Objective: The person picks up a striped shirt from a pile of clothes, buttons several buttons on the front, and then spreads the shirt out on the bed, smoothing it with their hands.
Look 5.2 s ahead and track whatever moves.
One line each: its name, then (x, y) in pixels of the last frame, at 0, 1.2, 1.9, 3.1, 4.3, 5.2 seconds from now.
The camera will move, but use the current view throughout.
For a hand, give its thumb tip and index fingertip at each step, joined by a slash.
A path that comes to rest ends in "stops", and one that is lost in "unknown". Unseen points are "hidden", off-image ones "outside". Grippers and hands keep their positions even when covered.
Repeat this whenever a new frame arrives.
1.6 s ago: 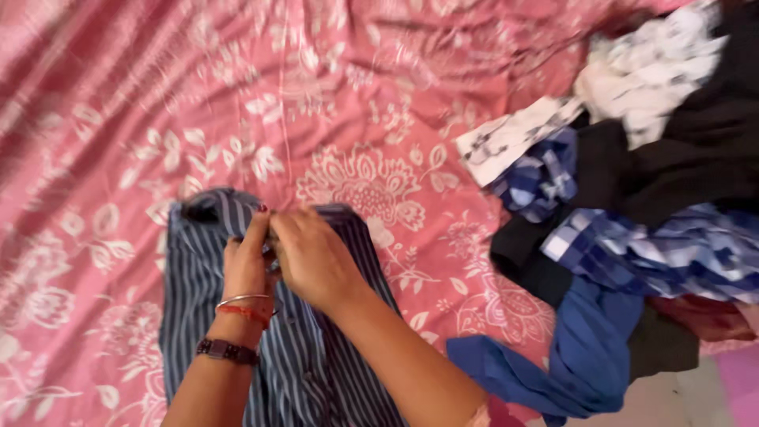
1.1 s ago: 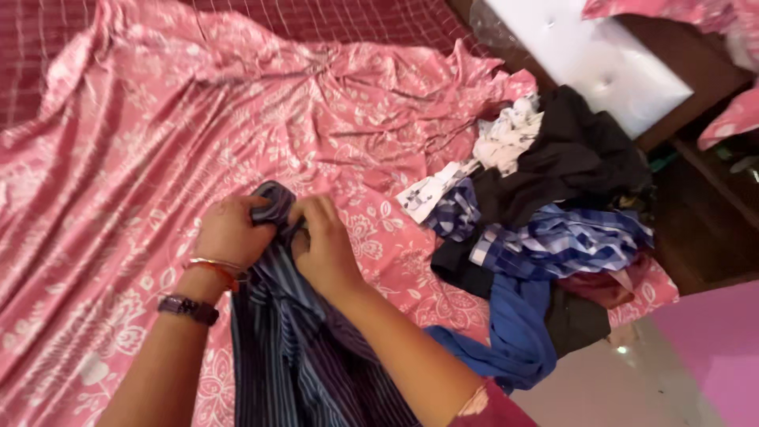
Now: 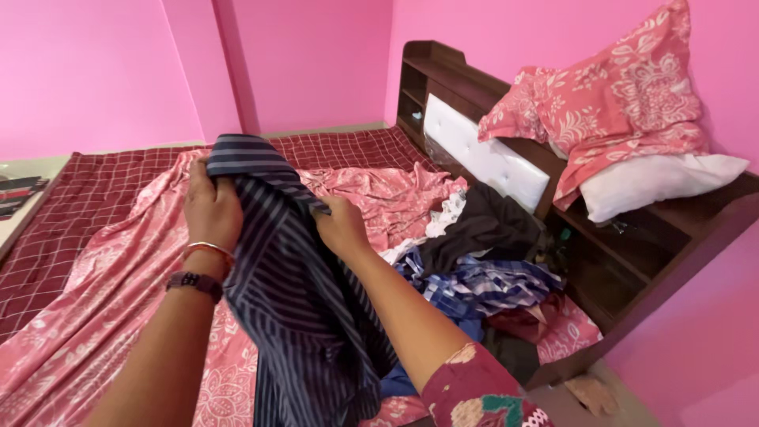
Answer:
navy striped shirt: (302, 297) (270, 299) (293, 284) (246, 271) (268, 278) (262, 276)
left hand: (220, 170)/(220, 166) (234, 164)/(233, 144) (242, 194)/(262, 213) (190, 146)/(201, 135) (181, 177)/(177, 173) (177, 140)/(198, 128)
right hand: (310, 213)/(311, 205) (279, 191)/(274, 184) (295, 154)/(286, 140) (280, 150)/(247, 163) (307, 149)/(309, 122) (295, 185)/(308, 149)

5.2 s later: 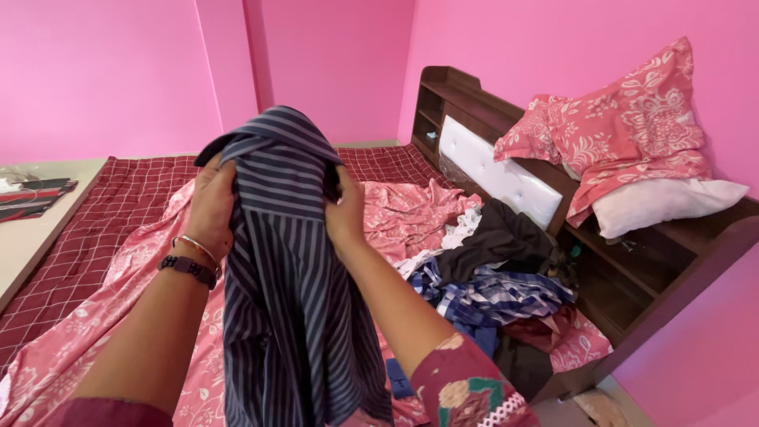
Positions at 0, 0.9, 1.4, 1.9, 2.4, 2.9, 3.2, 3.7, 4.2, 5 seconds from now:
navy striped shirt: (296, 285) (291, 285) (296, 295) (286, 303) (261, 326) (263, 326) (272, 330) (254, 319) (248, 309) (286, 321)
left hand: (229, 158)/(246, 147) (198, 176)/(176, 197) (200, 175)/(219, 185) (193, 177)/(206, 177) (195, 227)/(183, 246) (175, 218)/(182, 227) (186, 237)/(201, 236) (136, 199)/(146, 195) (123, 194)/(127, 191) (180, 209)/(177, 208)
right hand: (325, 201)/(337, 167) (343, 189)/(359, 187) (336, 199)/(350, 195) (335, 216)/(345, 206) (342, 208)/(346, 191) (346, 215)/(338, 189) (338, 208)/(332, 165) (324, 222)/(330, 228) (330, 191)/(325, 193) (354, 196)/(356, 194)

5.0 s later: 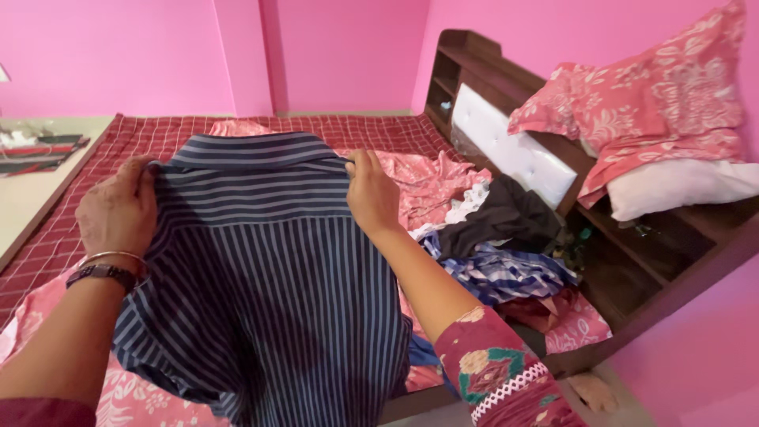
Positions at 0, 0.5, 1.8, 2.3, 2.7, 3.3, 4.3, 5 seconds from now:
navy striped shirt: (267, 297) (249, 278) (252, 287) (256, 314) (256, 316) (252, 298) (274, 310) (287, 311)
left hand: (148, 165)/(147, 164) (164, 182)/(166, 178) (219, 251)/(210, 236) (233, 279)/(217, 267) (237, 283)/(225, 270) (249, 290)/(237, 280) (247, 383)/(243, 364) (263, 426)/(251, 394)
right hand: (349, 163)/(351, 160) (307, 176)/(310, 173) (282, 245)/(289, 234) (280, 274)/(291, 257) (277, 277)/(288, 262) (268, 291)/(281, 277) (283, 363)/(290, 343) (261, 404)/(277, 393)

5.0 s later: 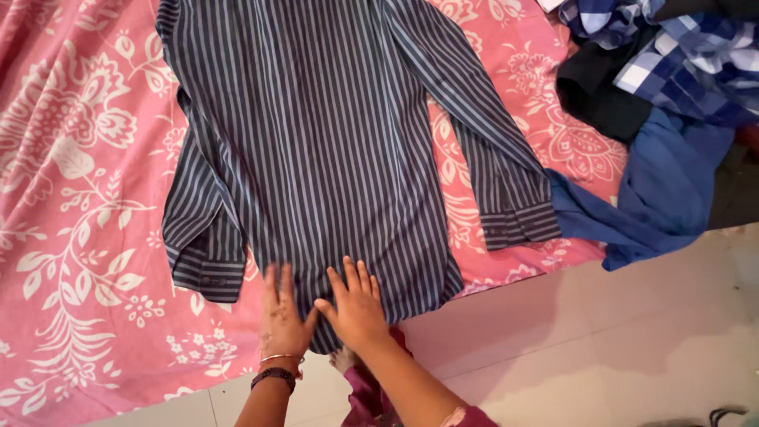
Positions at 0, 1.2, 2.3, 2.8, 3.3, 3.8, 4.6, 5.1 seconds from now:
navy striped shirt: (326, 125) (320, 140) (288, 163) (294, 169) (298, 174) (316, 178) (320, 185) (330, 183)
left hand: (320, 309)/(294, 268) (316, 287)/(313, 285) (263, 354)/(247, 349) (259, 336)/(247, 323) (260, 364)/(251, 347) (254, 395)/(249, 369) (383, 298)/(369, 279) (428, 275)/(408, 254)
right hand: (315, 298)/(332, 266) (326, 294)/(347, 313) (305, 347)/(284, 332) (273, 314)/(280, 315) (276, 374)/(259, 352) (308, 389)/(295, 381) (407, 276)/(401, 254) (455, 247)/(450, 254)

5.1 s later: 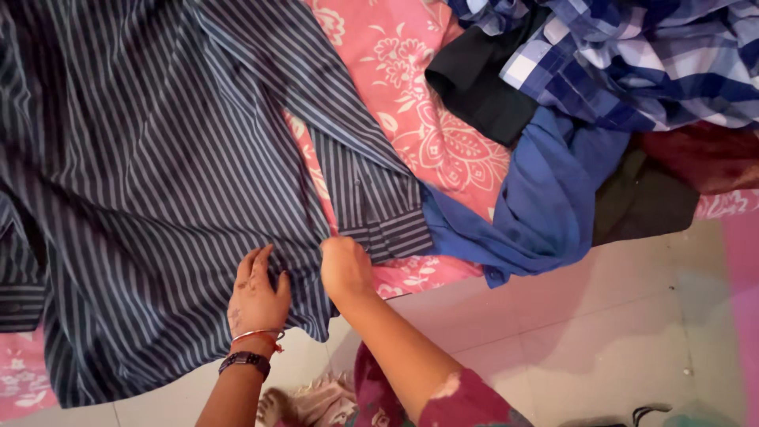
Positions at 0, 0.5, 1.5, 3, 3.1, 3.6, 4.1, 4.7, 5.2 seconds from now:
navy striped shirt: (172, 154) (180, 99) (143, 68) (201, 19) (203, 13) outside outside outside (211, 4)
left hand: (280, 273)/(267, 247) (269, 215)/(256, 185) outside outside outside outside outside outside outside
right hand: (327, 248)/(325, 254) (289, 208)/(285, 185) outside outside outside outside outside outside outside

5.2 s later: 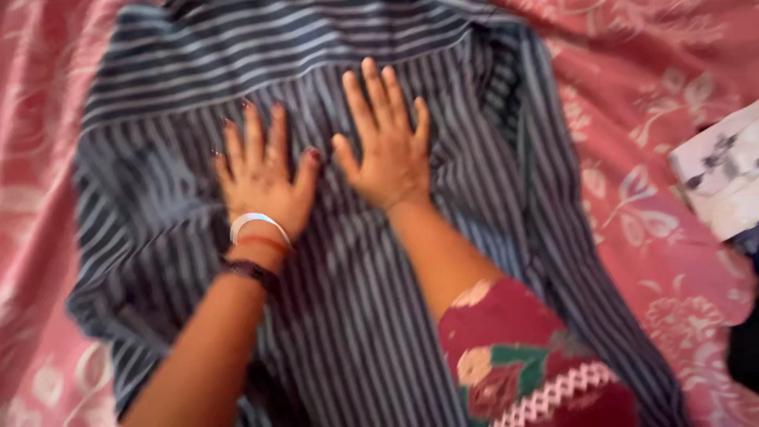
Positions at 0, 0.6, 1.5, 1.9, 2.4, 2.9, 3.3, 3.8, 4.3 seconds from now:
navy striped shirt: (338, 249) (353, 277) (379, 339) (392, 334) (390, 362) outside outside outside outside
left hand: (314, 155)/(274, 106) (321, 323)/(295, 277) outside outside outside outside outside outside outside
right hand: (337, 140)/(350, 73) (350, 325)/(335, 275) outside/(363, 411) outside outside outside outside outside outside

